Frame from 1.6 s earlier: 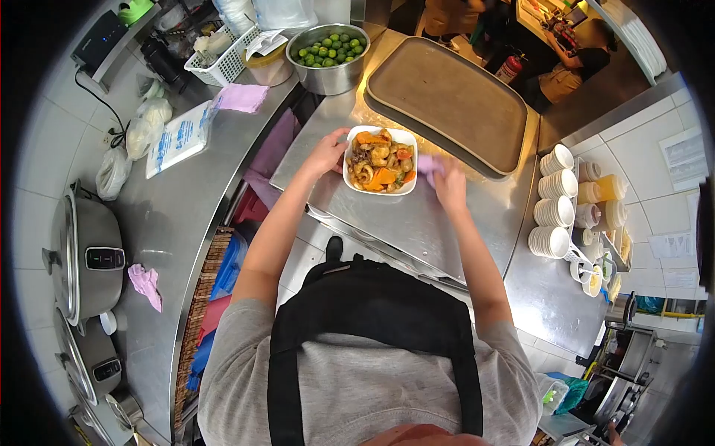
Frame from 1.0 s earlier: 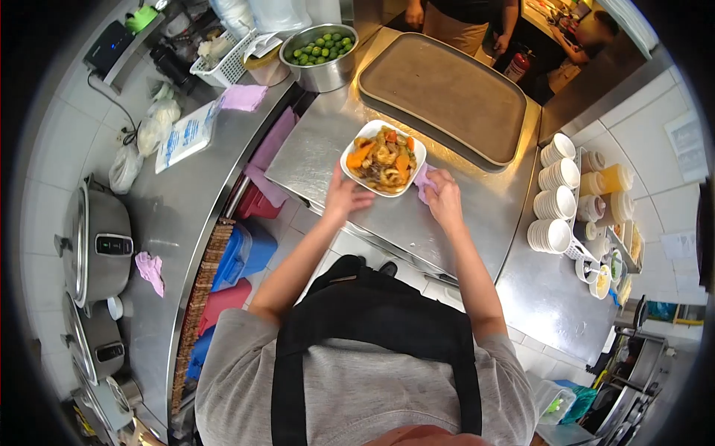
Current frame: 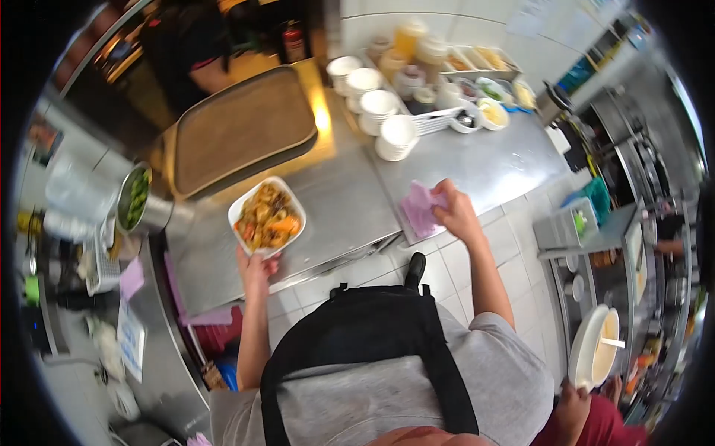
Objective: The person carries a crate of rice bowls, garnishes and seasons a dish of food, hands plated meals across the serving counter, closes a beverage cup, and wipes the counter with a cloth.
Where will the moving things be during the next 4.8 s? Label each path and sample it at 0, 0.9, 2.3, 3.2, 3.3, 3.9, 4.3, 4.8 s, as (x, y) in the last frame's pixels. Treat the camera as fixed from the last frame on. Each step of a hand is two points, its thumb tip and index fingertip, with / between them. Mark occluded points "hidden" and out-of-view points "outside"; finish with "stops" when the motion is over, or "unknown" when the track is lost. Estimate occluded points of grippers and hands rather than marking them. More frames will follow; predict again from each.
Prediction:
white square bowl of stir-fry: (267, 217) (453, 172) (452, 171) (452, 171) (452, 171) (444, 184) (367, 230) (309, 279)
purple cloth: (421, 210) (520, 164) stops
cilantro sprig: hidden hidden (499, 85) (465, 164) (465, 165) (450, 177) (374, 219) (314, 269)
small translucent squeeze bottle: (422, 100) (422, 100) (422, 100) (422, 100) (422, 100) (440, 87) (377, 141) (293, 173)
left hand: (260, 252)/(252, 237) (444, 202)/(424, 184) (432, 215)/(409, 207) (434, 217)/(413, 206) (440, 205)/(417, 195) (436, 215)/(417, 197) (362, 269)/(338, 253) (306, 315)/(290, 296)
right hand: (438, 208)/(438, 192) (501, 90)/(500, 90) (508, 85)/(509, 84) (479, 159)/(476, 152) (481, 157)/(478, 149) (450, 95)/(457, 76) (397, 172)/(372, 166) (293, 228)/(283, 229)

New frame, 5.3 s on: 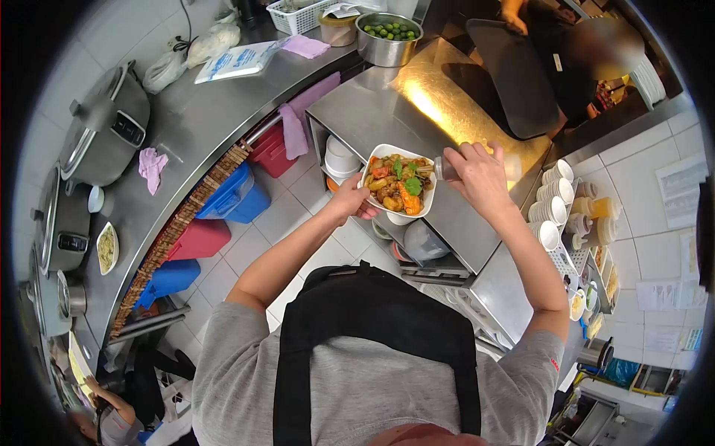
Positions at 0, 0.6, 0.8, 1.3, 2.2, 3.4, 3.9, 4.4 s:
white square bowl of stir-fry: (399, 182) (406, 185) (393, 190) (279, 191) (134, 305) (142, 188) (380, 72) (447, 74)
cilantro sprig: (409, 178) (414, 180) (406, 187) (289, 183) (133, 312) (145, 191) (387, 74) (456, 74)
white bowl of fried rice: (107, 248) (107, 248) (107, 248) (107, 248) (107, 248) (219, 113) (465, 99) (488, 98)
left hand: (368, 193)/(369, 177) (373, 203)/(368, 184) (360, 215)/(360, 191) (266, 226)/(262, 206) (144, 328)/(140, 329) (133, 220)/(131, 207) (349, 79)/(362, 75) (428, 71)/(433, 71)
right hand: (454, 176)/(453, 157) (560, 227)/(566, 228) (539, 189)/(544, 188) (511, 124)/(513, 117) (123, 255)/(129, 239) (256, 129)/(261, 119) (478, 138)/(479, 132) (499, 136)/(497, 128)

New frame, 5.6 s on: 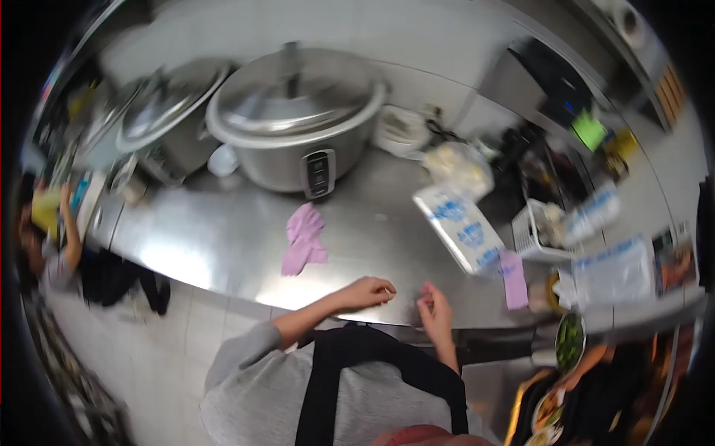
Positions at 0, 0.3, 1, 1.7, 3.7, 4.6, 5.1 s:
cream tumbler cup: hidden hidden hidden hidden hidden (149, 364) (236, 427)
brown tumbler lid with cream strap: hidden hidden hidden hidden hidden (156, 365) outside
left hand: (392, 291)/(394, 292) (350, 311)/(351, 303) (257, 328)/(263, 315) (64, 192)/(66, 175) unknown
right hand: (421, 303)/(428, 285) (418, 320)/(418, 305) (384, 300)/(387, 291) (254, 267)/(256, 245) unknown

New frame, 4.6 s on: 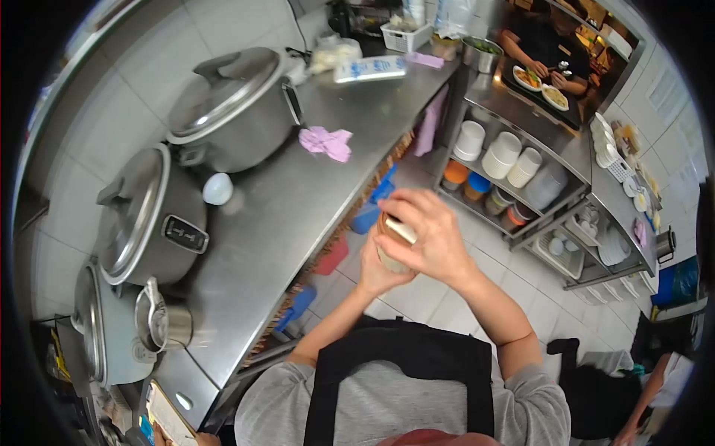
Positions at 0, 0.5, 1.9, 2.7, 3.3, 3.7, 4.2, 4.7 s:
cream tumbler cup: (393, 250) (469, 173) (465, 111) (522, 93) (553, 84) (563, 83) (565, 74) (560, 66)
brown tumbler lid with cream strap: (397, 227) (488, 142) (479, 77) (543, 32) (573, 113) (579, 139) (580, 151) (576, 147)
left hand: (419, 268)/(395, 222) (475, 196)/(475, 151) (476, 124)/(460, 92) (515, 111)/(518, 78) (544, 93)/(551, 65) (553, 88)/(560, 63) (558, 75)/(562, 58) (553, 62)/(554, 52)
right hand: (387, 237)/(390, 205) (492, 154)/(495, 114) (484, 94)/(470, 63) (569, 35)/(538, 22) (592, 117)/(577, 107) (595, 142)/(583, 135) (597, 154)/(583, 146) (590, 149)/(578, 145)

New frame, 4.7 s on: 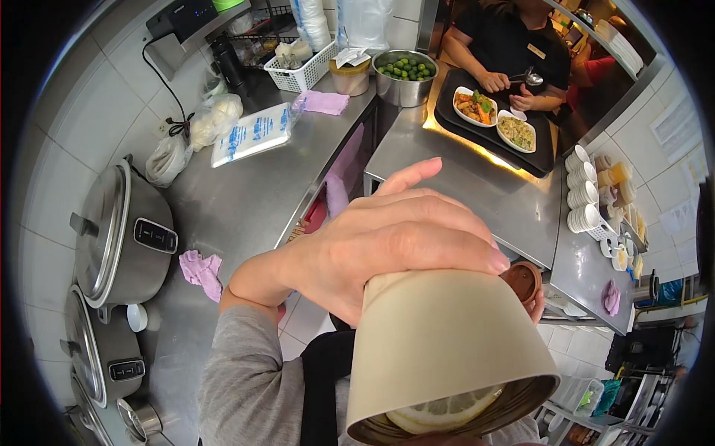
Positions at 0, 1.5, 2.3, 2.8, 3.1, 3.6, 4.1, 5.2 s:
cream tumbler cup: (449, 357) (404, 294) (385, 292) (390, 304) (395, 300) (373, 304) (278, 302) (267, 177)
brown tumbler lid with cream strap: (522, 281) (418, 307) (380, 313) (384, 328) (399, 319) (371, 318) (260, 288) (249, 157)
left hand: (455, 286)/(466, 273) (404, 334)/(423, 255) (388, 322)/(389, 265) (390, 332)/(398, 278) (397, 329)/(402, 273) (378, 334)/(382, 274) (302, 319)/(282, 267) (283, 187)/(255, 164)
right hand: (545, 292)/(529, 270) (445, 344)/(427, 262) (397, 335)/(376, 286) (410, 326)/(401, 278) (420, 333)/(402, 294) (388, 343)/(364, 271) (270, 304)/(259, 265) (323, 172)/(313, 133)

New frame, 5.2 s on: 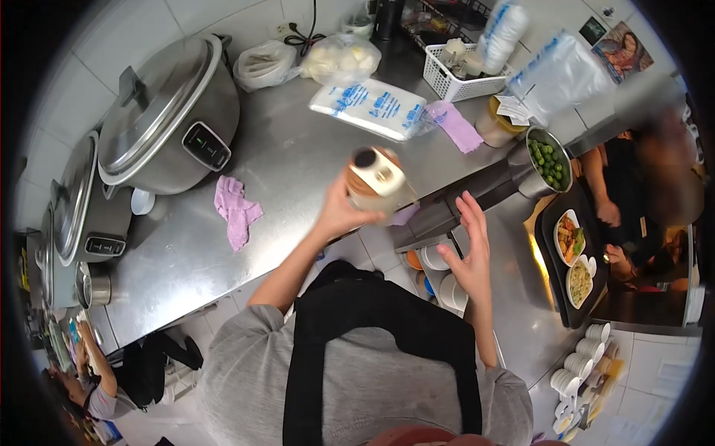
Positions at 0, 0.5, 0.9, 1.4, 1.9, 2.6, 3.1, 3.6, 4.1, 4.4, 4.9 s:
cream tumbler cup: (372, 190) (259, 84) (257, 84) (260, 89) stops
brown tumbler lid with cream strap: (375, 171) (258, 69) (251, 69) stops
crumpled pink-purple cloth: (236, 211) (236, 211) (236, 211) (236, 211) (401, 182) (230, 202) (136, 328) (284, 267) (403, 392) (419, 407) (140, 278)
left hand: (383, 215)/(368, 165) (275, 88)/(244, 82) (277, 85)/(243, 85) (241, 190)/(229, 168) (413, 187)/(412, 164) (222, 188)/(221, 176) (135, 325)/(131, 322) (303, 272)/(311, 262) (411, 373)/(426, 384) (425, 410)/(438, 399) (138, 277)/(130, 268)
right hand: (436, 248)/(457, 202) (429, 232)/(442, 207) (421, 246)/(435, 223) (424, 135)/(428, 119) (420, 170)/(426, 150) (458, 267)/(465, 252) (344, 268)/(350, 249) (336, 342)/(351, 332) (405, 423)/(419, 417) (425, 421)/(438, 409) (417, 404)/(422, 402)

